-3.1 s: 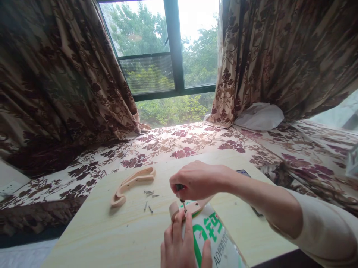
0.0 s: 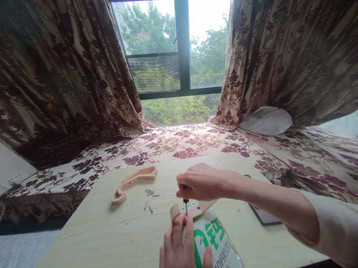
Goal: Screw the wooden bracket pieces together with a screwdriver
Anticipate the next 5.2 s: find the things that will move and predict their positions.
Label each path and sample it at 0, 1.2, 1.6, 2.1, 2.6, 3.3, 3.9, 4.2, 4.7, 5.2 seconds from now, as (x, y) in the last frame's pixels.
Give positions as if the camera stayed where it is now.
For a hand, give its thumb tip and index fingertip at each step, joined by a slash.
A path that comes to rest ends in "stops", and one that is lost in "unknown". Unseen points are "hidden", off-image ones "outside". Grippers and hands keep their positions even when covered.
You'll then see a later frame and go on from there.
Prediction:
white and green printed cardboard: (212, 248) (215, 254) stops
right hand: (180, 194)/(185, 192) (180, 199)/(180, 199) (177, 191)/(183, 190) (179, 195)/(182, 193) (180, 194)/(182, 194) (179, 202)/(180, 197) (179, 198)/(183, 199) (184, 196)/(185, 198) (188, 197)/(184, 198) (190, 194)/(184, 200)

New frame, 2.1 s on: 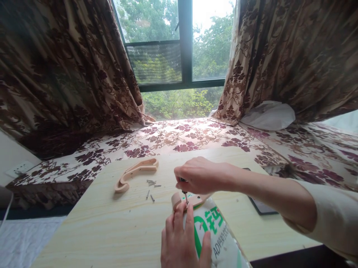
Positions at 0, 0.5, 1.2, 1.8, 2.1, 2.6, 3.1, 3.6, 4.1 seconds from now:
right hand: (179, 185)/(183, 184) (181, 184)/(182, 184) (180, 191)/(180, 187) (179, 187)/(183, 188) (185, 186)/(185, 188) (189, 187)/(185, 188) (190, 184)/(184, 189) (186, 185)/(183, 189) (180, 185)/(186, 183)

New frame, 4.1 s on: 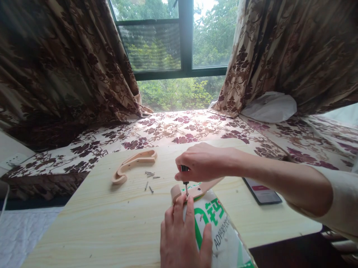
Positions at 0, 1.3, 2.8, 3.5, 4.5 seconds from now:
right hand: (180, 176)/(186, 175) (192, 176)/(186, 179) (190, 180)/(192, 184) (181, 176)/(189, 177) (193, 178)/(190, 183)

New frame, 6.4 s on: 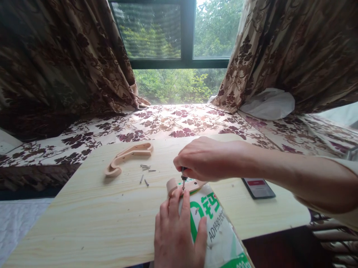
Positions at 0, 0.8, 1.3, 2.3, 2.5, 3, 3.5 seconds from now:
black-handled screwdriver: (184, 174) (187, 173) (194, 175) (226, 173) (226, 173) (226, 170) (197, 178)
white and green printed cardboard: (210, 226) (209, 224) (208, 224) (202, 215) (202, 213) (202, 214) hidden
left hand: (196, 216)/(187, 191) (196, 218)/(187, 192) (197, 220)/(186, 194) (186, 197)/(175, 185) (185, 197)/(175, 188) (184, 197)/(172, 188) unknown
right hand: (187, 170)/(189, 173) (186, 172)/(195, 171) (193, 176)/(206, 177) (216, 174)/(213, 171) (216, 174)/(213, 170) (222, 173)/(217, 164) (210, 177)/(203, 182)

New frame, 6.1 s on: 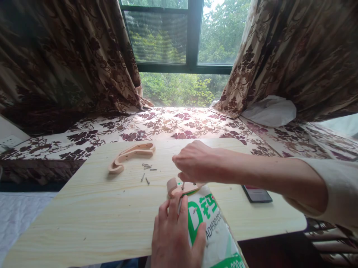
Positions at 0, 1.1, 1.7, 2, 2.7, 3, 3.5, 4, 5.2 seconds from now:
black-handled screwdriver: (183, 182) (182, 176) (185, 176) (182, 174) (183, 175) (184, 174) (186, 176) (185, 174) (185, 172)
right hand: (183, 175)/(185, 173) (177, 169)/(181, 170) (183, 172)/(189, 173) (184, 171)/(181, 173) (181, 171)/(186, 173) (188, 172)/(185, 175) (188, 176)/(187, 177) (185, 174)/(186, 173) (187, 169)/(185, 170)

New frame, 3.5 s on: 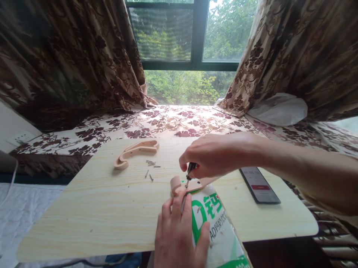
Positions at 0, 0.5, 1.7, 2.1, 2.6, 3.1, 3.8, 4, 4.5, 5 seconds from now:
right hand: (192, 173)/(191, 174) (189, 171)/(190, 171) (191, 167)/(189, 168) (181, 163)/(190, 165) (191, 167)/(193, 167) (190, 165)/(192, 170) (181, 164)/(189, 169) (183, 170)/(188, 170) (185, 169)/(190, 169) (184, 162)/(192, 165)

